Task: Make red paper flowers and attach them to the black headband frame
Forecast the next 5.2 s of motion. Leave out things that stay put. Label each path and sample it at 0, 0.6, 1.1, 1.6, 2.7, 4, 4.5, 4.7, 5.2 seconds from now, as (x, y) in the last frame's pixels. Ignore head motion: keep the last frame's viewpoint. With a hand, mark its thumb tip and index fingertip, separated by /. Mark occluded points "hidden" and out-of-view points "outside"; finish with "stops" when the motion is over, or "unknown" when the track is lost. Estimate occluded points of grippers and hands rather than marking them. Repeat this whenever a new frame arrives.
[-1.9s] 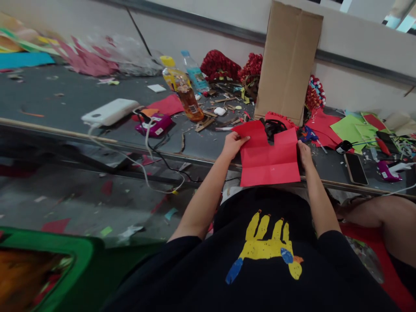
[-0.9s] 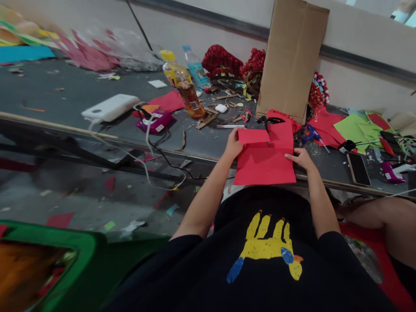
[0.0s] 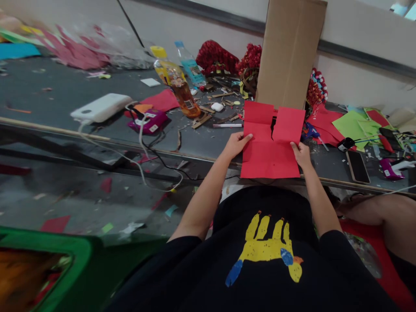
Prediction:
red paper sheet: (271, 147) (267, 149) (242, 133) hidden (242, 125) stops
red paper strip: hidden hidden (296, 141) (291, 146) (289, 161) (292, 164) (286, 161) (300, 164) (289, 151)
left hand: (252, 135)/(252, 139) (245, 129)/(246, 133) (228, 123)/(235, 127) unknown
right hand: (291, 143)/(288, 146) (298, 139)/(294, 143) (303, 137)/(299, 139) (296, 143)/(291, 141) (288, 144)/(291, 151) (289, 152)/(289, 157) (291, 146)/(292, 154) (297, 143)/(296, 149) (291, 144)/(291, 147)

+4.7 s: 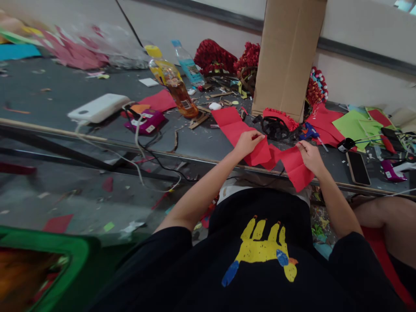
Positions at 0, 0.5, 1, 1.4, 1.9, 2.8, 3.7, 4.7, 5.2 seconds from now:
red paper sheet: (231, 126) (231, 126) (231, 126) (231, 126) (242, 137) (189, 48) hidden (298, 176) (285, 162)
red paper strip: (296, 167) (285, 153) (281, 166) (294, 159) (271, 155) (271, 155) hidden hidden hidden
left hand: (266, 136)/(264, 139) (279, 143)/(274, 146) (282, 152)/(283, 154) (261, 134)/(261, 137) (235, 124)/(224, 115) (193, 63)/(175, 55) (286, 154)/(285, 142) (276, 145)/(274, 144) (275, 143)/(276, 136)
right hand: (295, 145)/(294, 150) (288, 146)/(288, 149) (283, 154)/(283, 159) (296, 144)/(295, 150) (285, 142)/(287, 137) (285, 147)/(285, 138) (286, 157)/(282, 160) (287, 148)/(289, 152) (291, 151)/(290, 155)

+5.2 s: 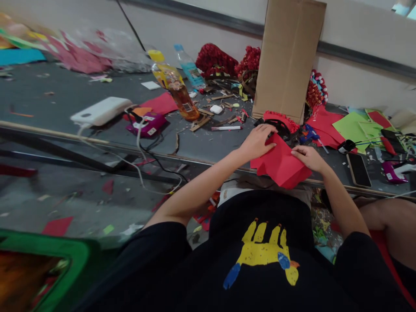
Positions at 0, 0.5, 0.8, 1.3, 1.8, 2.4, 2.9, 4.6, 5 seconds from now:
red paper sheet: (286, 165) (284, 173) (294, 177) (285, 168) (279, 166) (297, 158) hidden hidden hidden
left hand: (275, 144)/(277, 137) (283, 156)/(282, 159) (265, 137)/(264, 141) (283, 151)/(278, 151) (280, 152)/(282, 148) (251, 134)/(252, 136) (270, 144)/(276, 138) (253, 137)/(271, 141) (264, 143)/(271, 152)
right hand: (291, 152)/(291, 157) (284, 159)/(283, 164) (296, 153)/(294, 156) (288, 147)/(286, 149) (284, 155)/(283, 161) (308, 147)/(307, 152) (275, 148)/(268, 139) (254, 149)/(253, 136) (271, 136)/(261, 116)

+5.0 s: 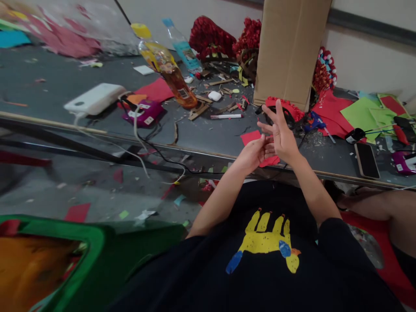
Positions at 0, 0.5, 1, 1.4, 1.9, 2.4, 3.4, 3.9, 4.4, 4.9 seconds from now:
small red paper piece: hidden hidden (264, 145) (269, 142) (270, 149) (273, 154) (286, 141) hidden hidden hidden
small red paper piece: hidden hidden hidden hidden hidden hidden (260, 141) (255, 135) (275, 143) (276, 143)
left hand: (267, 132)/(274, 142) (278, 148)/(274, 147) (267, 138)/(265, 137) (273, 138)/(273, 140) (268, 149)/(269, 149) (276, 158)/(277, 156) (264, 144)/(263, 138) (257, 136)/(254, 138) (275, 137)/(277, 142) (280, 142)/(279, 145)
right hand: (275, 124)/(264, 101) (260, 140)/(250, 128) (265, 144)/(257, 132) (272, 140)/(267, 136) (266, 147)/(255, 143) (272, 156)/(259, 150) (290, 142)/(281, 140) (283, 145)/(283, 132) (280, 146)/(275, 134) (281, 146)/(273, 140)

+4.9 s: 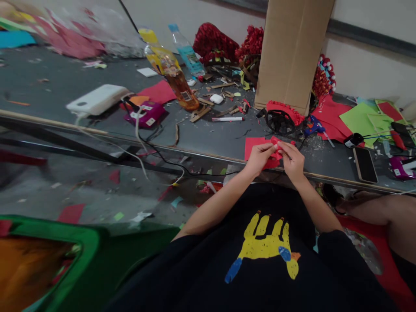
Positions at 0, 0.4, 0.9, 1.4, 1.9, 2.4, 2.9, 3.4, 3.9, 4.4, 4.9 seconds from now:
small red paper piece: (276, 146) (282, 152) (278, 153) (279, 159) (278, 157) (276, 157) (279, 154) (277, 151) (268, 141) (265, 144) (268, 146)
left hand: (280, 146)/(279, 149) (286, 154)/(286, 153) (283, 153)/(274, 163) (283, 156)/(277, 170) (282, 154)/(281, 164) (277, 157)/(274, 165) (283, 150)/(280, 160) (282, 147)/(280, 154) (270, 135)/(271, 139) (268, 138)/(270, 141) (270, 146)/(270, 149)
right hand: (281, 150)/(273, 144) (286, 146)/(277, 148) (280, 162)/(273, 144) (282, 158)/(272, 155) (280, 159)/(272, 154) (279, 160)/(270, 151) (285, 156)/(274, 152) (280, 151)/(269, 147) (267, 204)/(260, 197) unknown

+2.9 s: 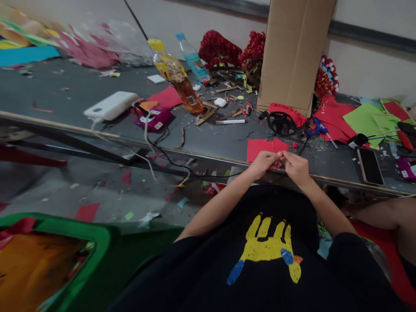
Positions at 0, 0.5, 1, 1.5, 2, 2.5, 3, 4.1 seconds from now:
small red paper piece: (281, 156) (279, 153) (270, 143) (267, 146) (270, 147) (280, 160) (292, 155) hidden
left hand: (285, 152)/(282, 162) (284, 149)/(282, 156) (272, 136)/(273, 141) (270, 140)/(272, 143) (272, 148)/(272, 150) (285, 163)/(280, 171) (289, 156)/(279, 168) (276, 151)/(276, 142)
right hand: (287, 158)/(277, 153) (282, 153)/(271, 149) (270, 206)/(262, 199) unknown

